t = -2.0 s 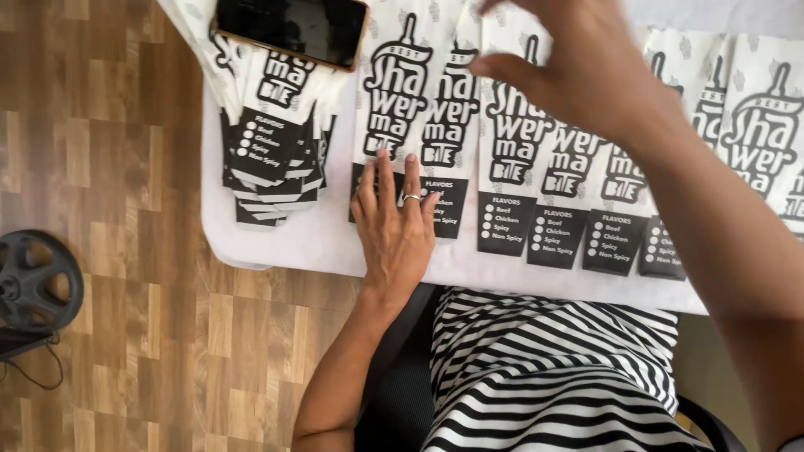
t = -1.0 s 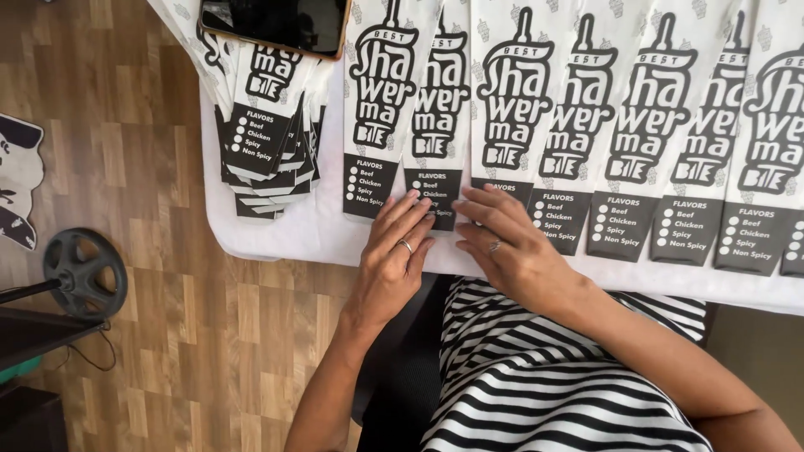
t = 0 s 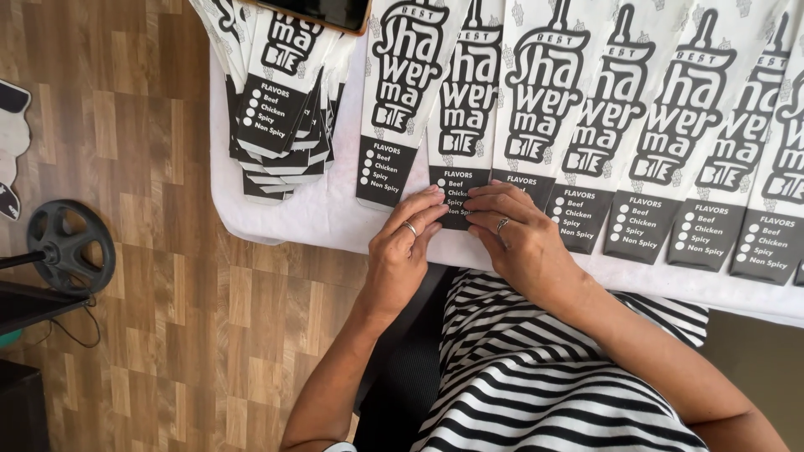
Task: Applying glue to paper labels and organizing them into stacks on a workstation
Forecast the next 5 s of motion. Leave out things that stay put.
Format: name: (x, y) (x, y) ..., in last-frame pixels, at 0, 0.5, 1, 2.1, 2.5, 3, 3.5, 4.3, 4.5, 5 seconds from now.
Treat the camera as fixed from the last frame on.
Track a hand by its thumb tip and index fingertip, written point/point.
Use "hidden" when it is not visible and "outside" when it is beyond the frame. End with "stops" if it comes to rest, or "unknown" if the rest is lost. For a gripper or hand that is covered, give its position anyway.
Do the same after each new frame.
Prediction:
left hand: (441, 219)/(449, 208) (378, 209)/(383, 189) (389, 221)/(389, 213) (409, 211)/(426, 211) outside outside outside outside outside outside
right hand: (468, 220)/(467, 220) (405, 224)/(405, 212) (397, 220)/(408, 221) (672, 199)/(690, 172) outside outside outside outside outside outside

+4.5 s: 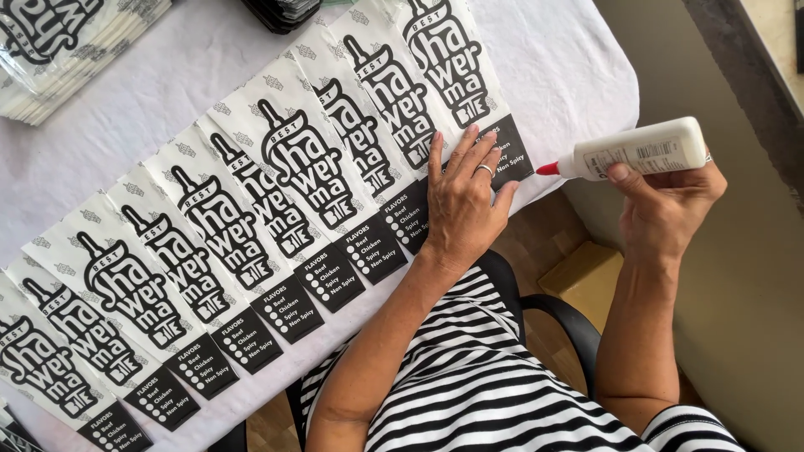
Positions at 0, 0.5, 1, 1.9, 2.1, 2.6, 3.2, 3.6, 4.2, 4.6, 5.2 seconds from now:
white glue bottle with red tip: (632, 152) (615, 155) (627, 151) (526, 202) (568, 183) (530, 195) (575, 180) (505, 207) (524, 201) (475, 220) (491, 216)
left hand: (517, 181)/(499, 152) (485, 169)/(498, 158) (487, 163)/(496, 155) (478, 234)/(460, 194) (478, 221)/(463, 195) (452, 201)/(461, 193) (426, 216)/(430, 202) (431, 260)/(417, 228) (430, 245)/(417, 228) (400, 235)/(417, 229) (376, 257)/(374, 252)
right hand: (606, 166)/(640, 156) (585, 172)/(617, 158) (608, 163)/(631, 157) (519, 216)/(543, 188) (549, 200)/(577, 191) (520, 211)/(537, 192) (567, 188)/(574, 173) (498, 220)/(517, 202) (515, 211)/(538, 205) (471, 234)/(490, 214) (491, 225)/(502, 202)

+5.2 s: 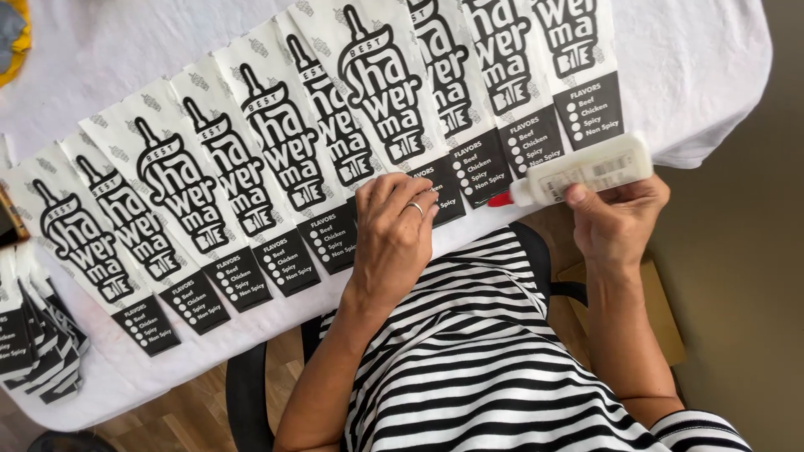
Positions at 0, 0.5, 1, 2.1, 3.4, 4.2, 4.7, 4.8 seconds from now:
white glue bottle with red tip: (584, 172) (495, 200) (531, 187) (454, 209) (451, 206) (444, 209) (411, 224) (435, 213)
left hand: (437, 200)/(437, 193) (446, 240)/(432, 203) (436, 215)/(435, 203) (400, 258)/(386, 228) (338, 259)/(335, 250) (345, 268)/(336, 251) (321, 259)/(335, 253) (318, 260)/(331, 253)
right hand: (569, 188)/(584, 166) (493, 219)/(510, 190) (514, 205)/(538, 177) (454, 229)/(468, 199) (441, 228)/(459, 199) (438, 231)/(449, 204) (406, 246)/(418, 216) (427, 238)/(442, 214)

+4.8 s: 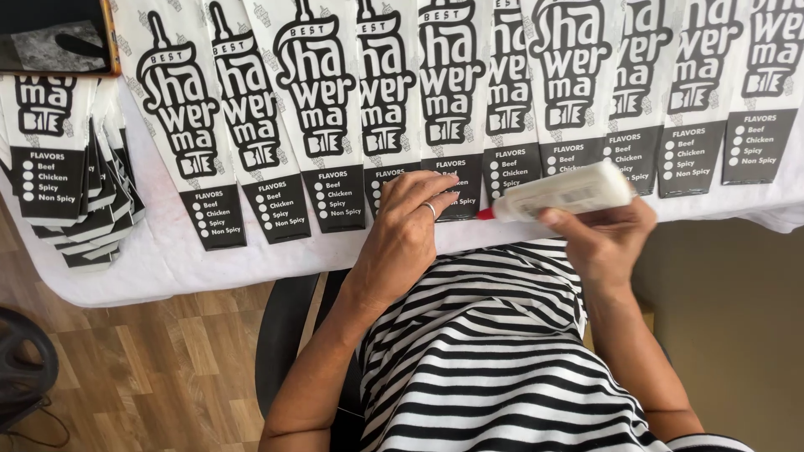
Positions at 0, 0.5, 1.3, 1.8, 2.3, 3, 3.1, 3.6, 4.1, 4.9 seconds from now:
white glue bottle with red tip: (562, 193) (477, 197) (463, 201) (501, 191) (382, 198) (390, 198) (379, 201) (404, 188) (291, 207) (315, 207)
left hand: (436, 202)/(452, 199) (393, 240)/(388, 207) (387, 219)/(389, 207) (347, 219)/(351, 204) (337, 250)/(327, 217) (324, 221)/(328, 215) (313, 220)/(325, 217) (272, 227)/(269, 220) (283, 256)/(266, 230) (250, 235)/(265, 229)
right hand: (544, 216)/(568, 197) (469, 219)/(489, 191) (457, 226)/(474, 195) (479, 216)/(502, 201) (373, 226)/(388, 192) (381, 224)/(398, 190) (377, 227)/(395, 194) (386, 214)/(406, 186) (288, 236)/(299, 202) (311, 236)/(319, 201)

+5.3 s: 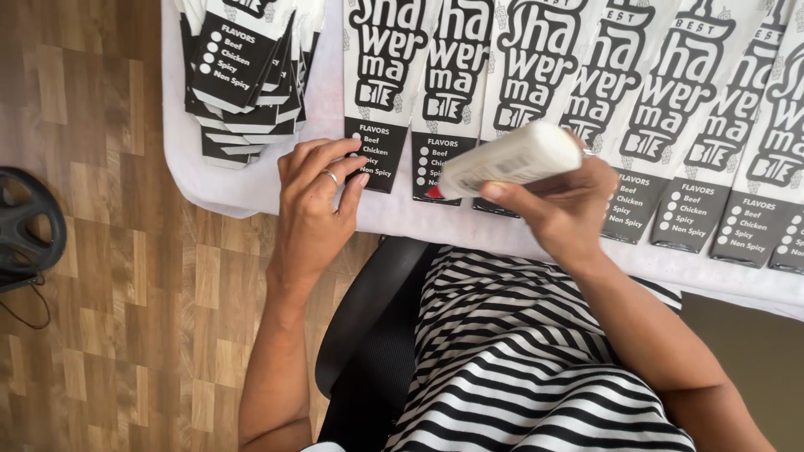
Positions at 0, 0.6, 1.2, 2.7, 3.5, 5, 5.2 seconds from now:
white glue bottle with red tip: (509, 161) (375, 142) (412, 153) outside stops
left hand: (366, 171)/(370, 162) (355, 197)/(353, 172) (356, 174)/(359, 166) outside outside outside outside
right hand: (484, 184)/(510, 151) (359, 174)/(388, 144) (393, 180)/(422, 149) outside outside outside outside

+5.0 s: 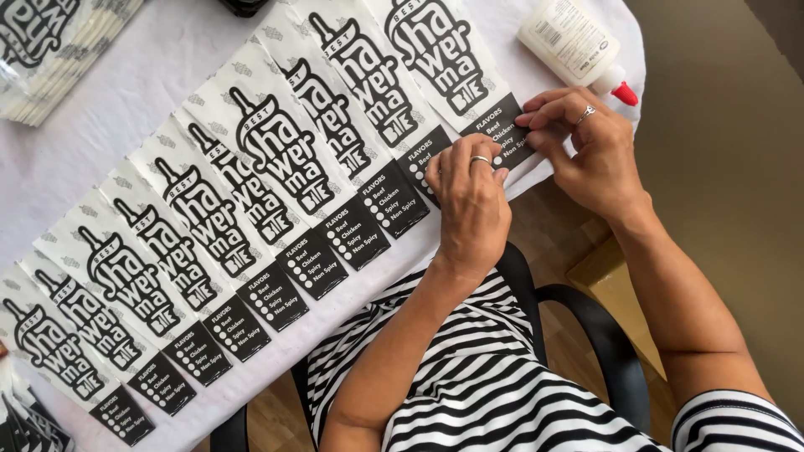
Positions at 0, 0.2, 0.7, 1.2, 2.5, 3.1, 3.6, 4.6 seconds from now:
black and white shawarma label: (377, 93) (377, 93) (377, 93) (396, 101) (397, 106) (392, 105) (386, 92) (386, 92)
black and white shawarma label: (335, 126) (335, 126) (335, 126) (335, 126) (335, 126) (335, 126) (335, 126) (365, 138)
left hand: (505, 172)/(502, 159) (504, 165)/(502, 159) (459, 207)/(446, 187) (469, 213)/(464, 209) (474, 194)/(449, 185) (455, 211)/(455, 201) (423, 240)/(399, 223) (419, 233)/(415, 241)
right hand: (530, 136)/(537, 133) (522, 132)/(533, 133) (492, 160)/(471, 142) (483, 197)/(481, 191) (472, 178)/(476, 179) (482, 170)/(472, 180) (429, 213)/(408, 199) (430, 219)/(439, 220)

